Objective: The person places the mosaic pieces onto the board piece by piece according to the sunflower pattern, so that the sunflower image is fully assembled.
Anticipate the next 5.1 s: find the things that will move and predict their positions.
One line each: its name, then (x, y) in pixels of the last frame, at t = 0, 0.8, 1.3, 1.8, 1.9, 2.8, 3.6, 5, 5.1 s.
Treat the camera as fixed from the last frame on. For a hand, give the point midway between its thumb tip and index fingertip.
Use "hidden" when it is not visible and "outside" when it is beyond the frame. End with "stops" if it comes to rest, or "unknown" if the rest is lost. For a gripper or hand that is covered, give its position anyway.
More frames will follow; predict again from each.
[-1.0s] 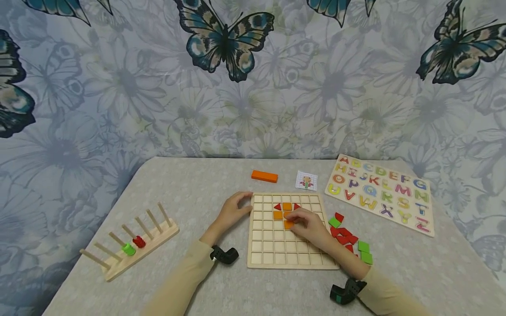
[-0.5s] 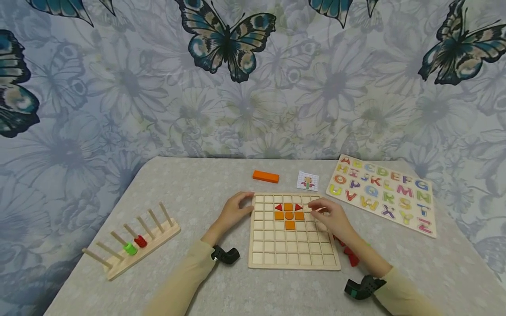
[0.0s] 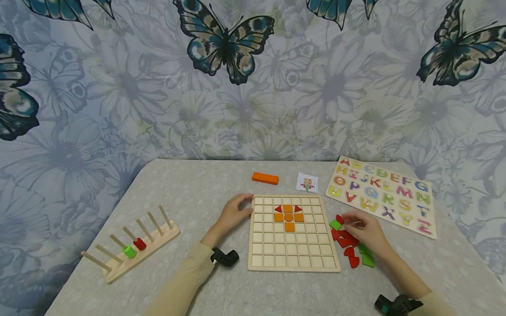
red triangle tile: (344, 233) (344, 233) (345, 232) (344, 230) (345, 229) (310, 222) (300, 230) stops
right hand: (335, 220) (334, 226) (334, 226) (337, 225) (337, 225) (303, 219) (289, 227) (333, 226) (341, 229)

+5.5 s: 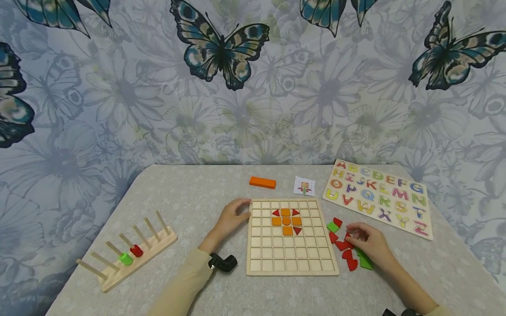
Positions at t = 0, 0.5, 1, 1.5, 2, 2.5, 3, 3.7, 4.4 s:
red triangle tile: (349, 236) (348, 236) (346, 235) (345, 236) (321, 231) (280, 230) stops
right hand: (339, 233) (339, 232) (336, 234) (334, 233) (314, 230) (273, 229) (269, 230) (269, 230) (287, 222)

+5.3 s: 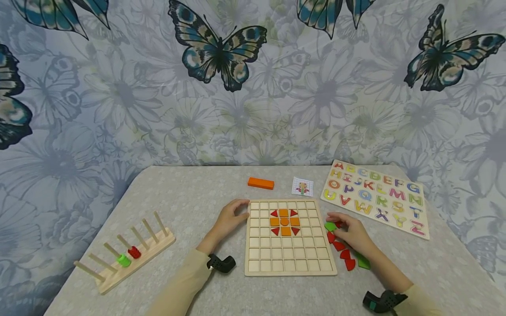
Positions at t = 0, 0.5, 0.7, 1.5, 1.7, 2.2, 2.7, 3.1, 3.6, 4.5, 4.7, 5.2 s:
green square tile: (330, 226) (331, 225) (329, 222) (291, 238) (290, 243) stops
green square tile: (361, 252) (361, 252) (361, 252) (361, 252) (361, 252) (361, 252) (361, 252) (361, 252) (361, 252) (362, 247) (362, 246) (349, 239)
right hand: (323, 222) (322, 222) (321, 220) (283, 236) (281, 241) (281, 242) (290, 234) (313, 230) (341, 239) (352, 242) (352, 240) (340, 235)

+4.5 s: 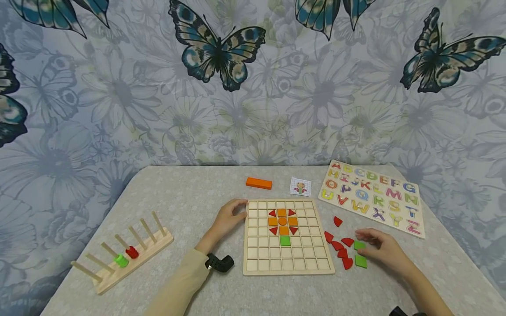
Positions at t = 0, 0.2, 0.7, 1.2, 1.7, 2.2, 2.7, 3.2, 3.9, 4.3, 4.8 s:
green square tile: (359, 245) (359, 244) (346, 237) (303, 238) (286, 247) stops
right hand: (349, 240) (349, 239) (337, 234) (294, 237) (276, 247) (275, 250) (278, 248) (305, 242) (343, 249) (346, 255) (343, 251)

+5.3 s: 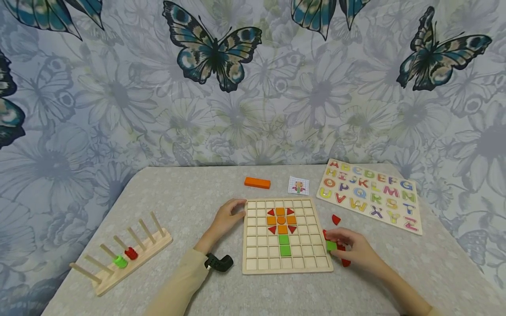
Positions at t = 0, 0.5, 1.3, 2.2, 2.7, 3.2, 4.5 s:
green square tile: (331, 246) (294, 254) (287, 262) stops
red quarter-circle tile: (326, 233) (326, 233) (326, 233) (326, 233) (326, 231) (326, 227) (296, 237)
right hand: (320, 242) (282, 253) (276, 263) (314, 230) (316, 226) (319, 223) (287, 234)

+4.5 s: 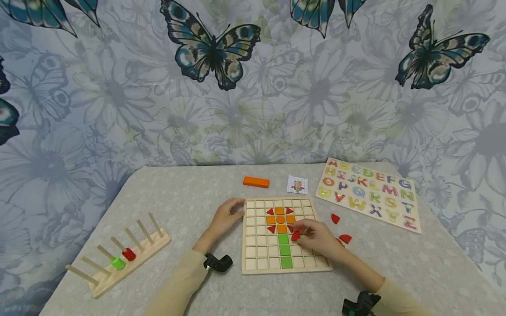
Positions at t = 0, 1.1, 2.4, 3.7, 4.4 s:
red quarter-circle tile: (335, 218) (335, 218) (323, 221) (305, 237) (305, 239)
right hand: (286, 233) (301, 224) (313, 220) (294, 235) (336, 235)

